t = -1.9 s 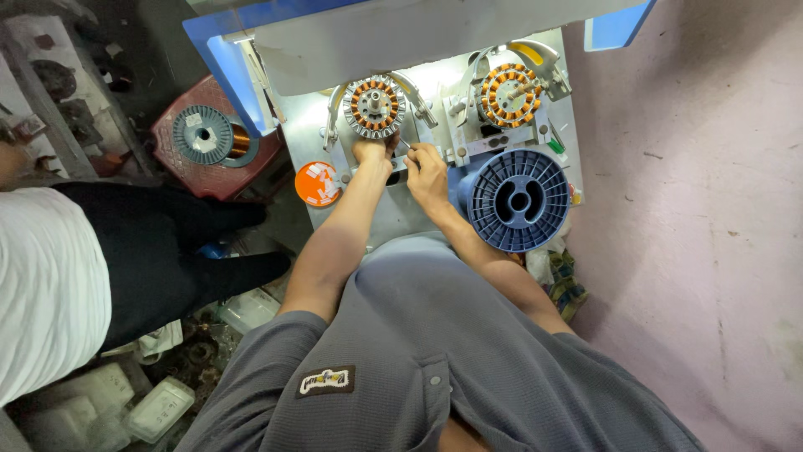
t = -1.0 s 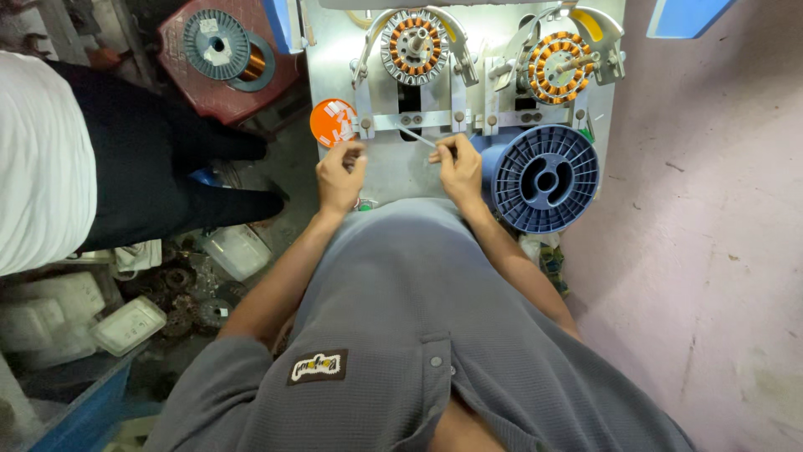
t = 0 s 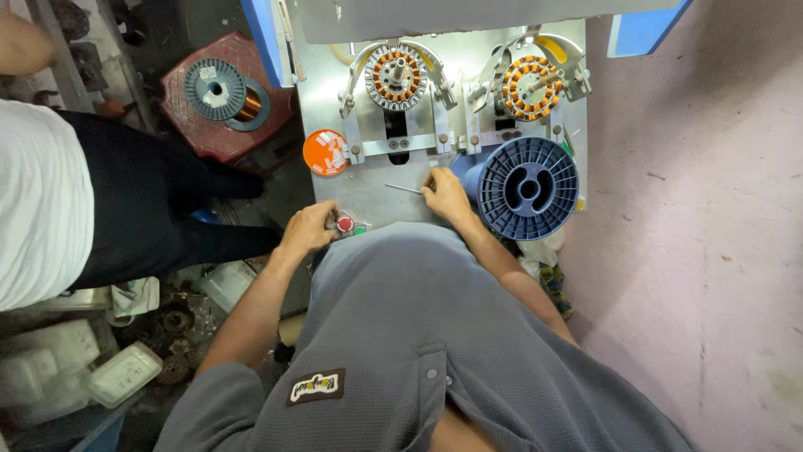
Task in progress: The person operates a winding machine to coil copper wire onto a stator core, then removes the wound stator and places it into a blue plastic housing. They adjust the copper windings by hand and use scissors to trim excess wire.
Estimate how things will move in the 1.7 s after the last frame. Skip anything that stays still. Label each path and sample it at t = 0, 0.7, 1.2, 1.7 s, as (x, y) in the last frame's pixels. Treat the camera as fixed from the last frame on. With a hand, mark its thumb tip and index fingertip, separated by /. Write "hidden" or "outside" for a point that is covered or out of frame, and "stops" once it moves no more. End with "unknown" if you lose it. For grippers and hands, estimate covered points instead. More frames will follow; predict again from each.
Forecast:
left hand: (336, 235)/(335, 216) (325, 71)/(318, 52) (337, 144)/(334, 147) (372, 180)/(371, 178)
right hand: (423, 189)/(428, 185) (419, 195)/(422, 184) (414, 195)/(417, 170) (365, 154)/(356, 143)

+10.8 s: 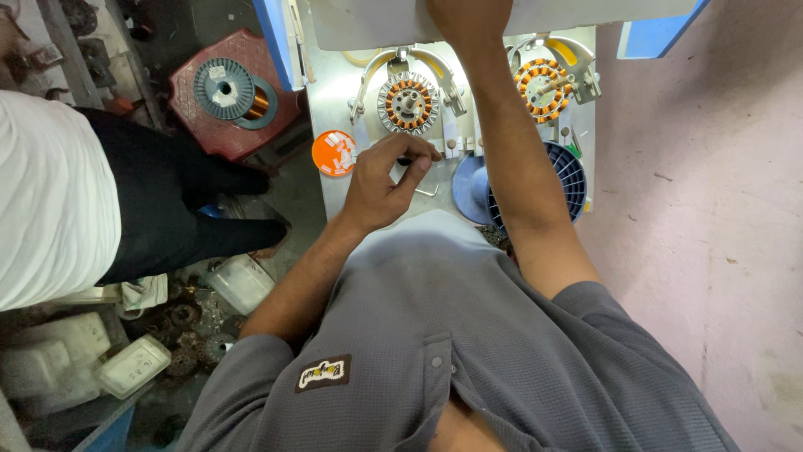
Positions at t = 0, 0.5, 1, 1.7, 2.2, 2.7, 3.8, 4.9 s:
left hand: (429, 158)/(429, 156) (429, 161)/(429, 159) (421, 164)/(418, 161) (360, 217)/(344, 209) (364, 224)/(349, 208) (352, 219)/(348, 211) (352, 218)/(341, 213) (418, 180)/(417, 180)

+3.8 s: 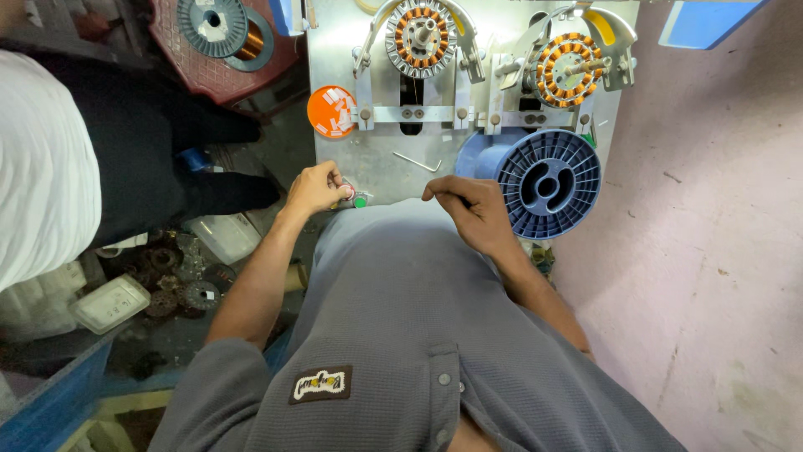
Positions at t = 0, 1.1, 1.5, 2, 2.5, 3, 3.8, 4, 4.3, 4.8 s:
left hand: (348, 192)/(336, 185) (427, 165)/(426, 165) (436, 189)/(432, 183) (442, 180)/(440, 178) (437, 174)/(435, 172) (435, 168)/(433, 164) (437, 169)/(433, 167) (434, 167)/(430, 165) (434, 170)/(432, 167) (425, 177)/(421, 174)
right hand: (440, 193)/(428, 191) (441, 162)/(424, 140) (434, 65)/(425, 64) (504, 55)/(505, 60) (467, 22)/(468, 14) (439, 61)/(446, 56) (478, 28)/(480, 25) (489, 57)/(488, 62) (462, 38)/(465, 37) (448, 20)/(458, 29)

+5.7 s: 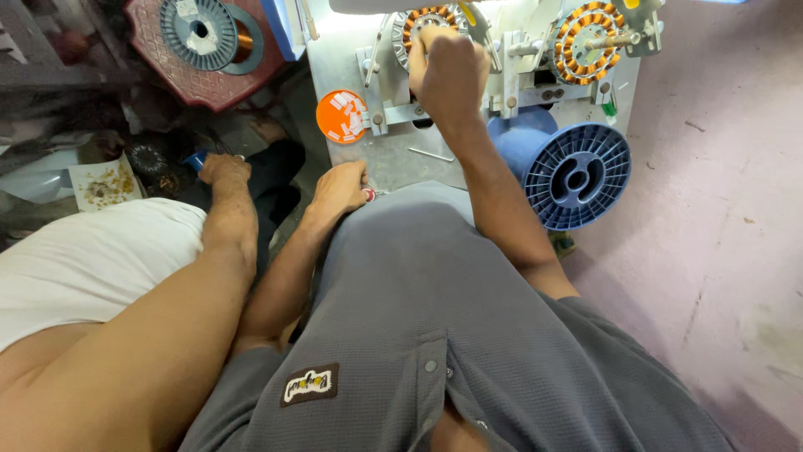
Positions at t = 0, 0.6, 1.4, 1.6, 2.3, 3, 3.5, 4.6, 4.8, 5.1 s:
silver L-shaped hex key: (430, 154) (430, 154) (438, 154) (445, 155) (446, 165) (458, 110) stops
left hand: (367, 193)/(361, 179) (365, 193)/(362, 180) (432, 156)/(426, 142) (436, 141)/(429, 141) (448, 138)/(445, 138) (437, 77)/(434, 74) (439, 72)/(430, 70) (426, 68)/(428, 69) (421, 68)/(424, 70) (432, 71)/(432, 72)
right hand: (421, 41)/(431, 56) (428, 23)/(436, 34) (439, 163)/(449, 158) (432, 162)/(451, 156) (442, 179)/(447, 171) (454, 117)/(459, 103) (462, 111)/(461, 104) (458, 119)/(458, 119) (455, 113)/(456, 115) (459, 109)/(461, 112)

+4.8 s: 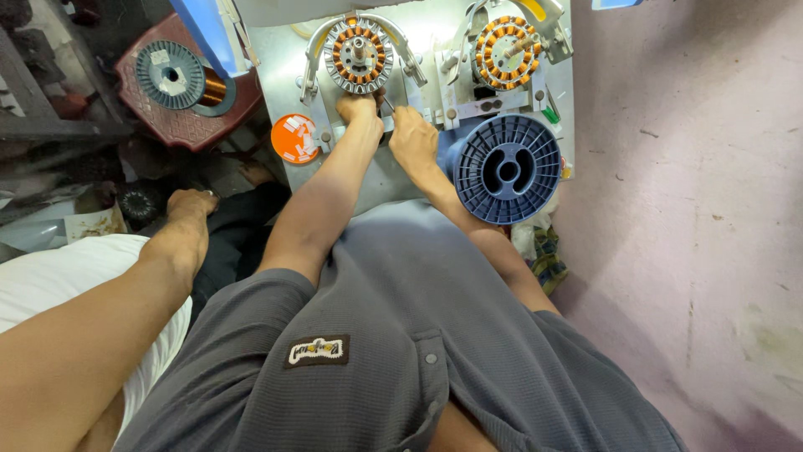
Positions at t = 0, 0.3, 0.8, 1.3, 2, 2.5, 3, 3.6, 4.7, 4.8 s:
silver L-shaped hex key: (389, 104) (392, 104) (385, 114) (381, 147) (491, 105) (498, 116) (454, 103) (460, 93) (461, 101) (458, 103)
left hand: (364, 81)/(367, 82) (374, 82)/(375, 83) (392, 103)/(386, 97) (377, 157)/(375, 148) (500, 112)/(490, 92) (490, 115)/(486, 105) (456, 103)/(448, 91) (445, 82)/(436, 74) (449, 85)/(442, 79) (450, 85)/(442, 79)
right hand: (395, 115)/(397, 118) (398, 112)/(401, 115) (393, 125)/(396, 126) (399, 184)/(400, 179) (511, 147)/(511, 128) (513, 122)/(501, 131) (479, 120)/(472, 132) (468, 90)/(465, 109) (472, 98)/(469, 114) (470, 98)/(467, 113)

